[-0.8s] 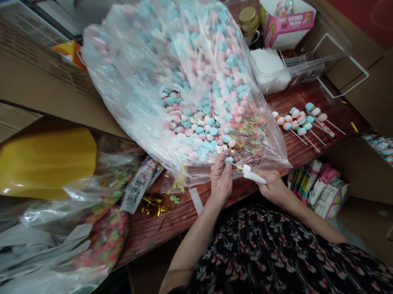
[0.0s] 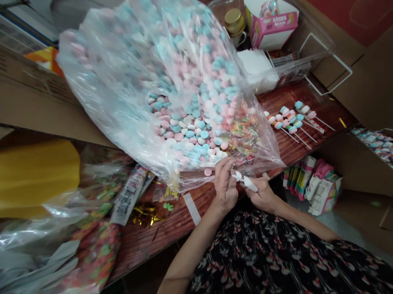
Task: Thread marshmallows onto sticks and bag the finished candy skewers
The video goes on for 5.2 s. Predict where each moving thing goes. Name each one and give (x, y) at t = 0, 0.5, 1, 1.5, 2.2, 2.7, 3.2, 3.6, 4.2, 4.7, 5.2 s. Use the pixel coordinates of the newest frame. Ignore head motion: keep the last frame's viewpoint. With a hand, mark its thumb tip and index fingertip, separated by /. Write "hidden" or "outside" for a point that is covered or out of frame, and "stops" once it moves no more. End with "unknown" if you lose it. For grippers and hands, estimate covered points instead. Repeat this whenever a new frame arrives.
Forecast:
bundle of white sticks: (251, 185) (273, 164) (293, 161) (259, 178) (260, 178) (257, 174) (253, 174) (255, 175) (260, 167) (277, 157) (280, 161)
marshmallow skewer: (238, 176) (255, 159) (273, 155) (246, 171) (247, 171) (243, 170) (241, 169) (237, 168) (237, 169) (251, 156) (254, 159)
blue marshmallow: hidden hidden (269, 150) (239, 168) (241, 169) (237, 167) (237, 166) (230, 164) (231, 165) (247, 152) (250, 155)
pink marshmallow: hidden hidden (264, 148) (234, 168) (237, 168) (233, 166) (233, 165) (236, 161) (240, 155) (243, 150) (247, 153)
yellow-green gummy candy: hidden hidden hidden (225, 160) (230, 166) (228, 160) (230, 163) (233, 159) (238, 153) (241, 148) (243, 150)
left hand: (233, 175)/(237, 161) (248, 172)/(249, 153) (249, 153)/(250, 154) (228, 164)/(224, 157) (236, 169)/(231, 164) (226, 162)/(225, 159) (229, 166)/(217, 151) (224, 159)/(229, 159) (220, 156)/(230, 158) (212, 141)/(208, 133) (178, 125)/(180, 129)
right hand: (244, 185)/(243, 194) (258, 169)/(255, 175) (276, 164)/(275, 174) (255, 179)/(247, 182) (256, 178)/(248, 181) (249, 176)/(250, 185) (247, 176)/(245, 183) (247, 178)/(244, 185) (244, 174)/(248, 186) (254, 164)/(253, 173) (258, 167)/(260, 178)

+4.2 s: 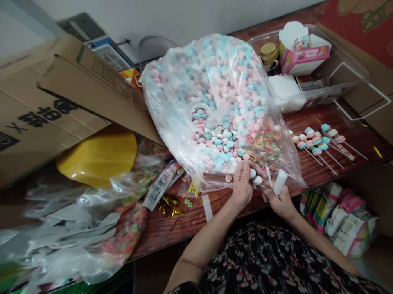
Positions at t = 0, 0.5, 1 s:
bundle of white sticks: (280, 182) (299, 175) (302, 180)
marshmallow skewer: (258, 180) (272, 169) (274, 173)
blue marshmallow: (252, 174) (269, 165) (271, 168)
left hand: (245, 164)/(253, 168) (238, 150)/(236, 142) (212, 132)/(212, 136)
right hand: (263, 186)/(265, 199) (274, 177)/(272, 186) (278, 181)/(279, 193)

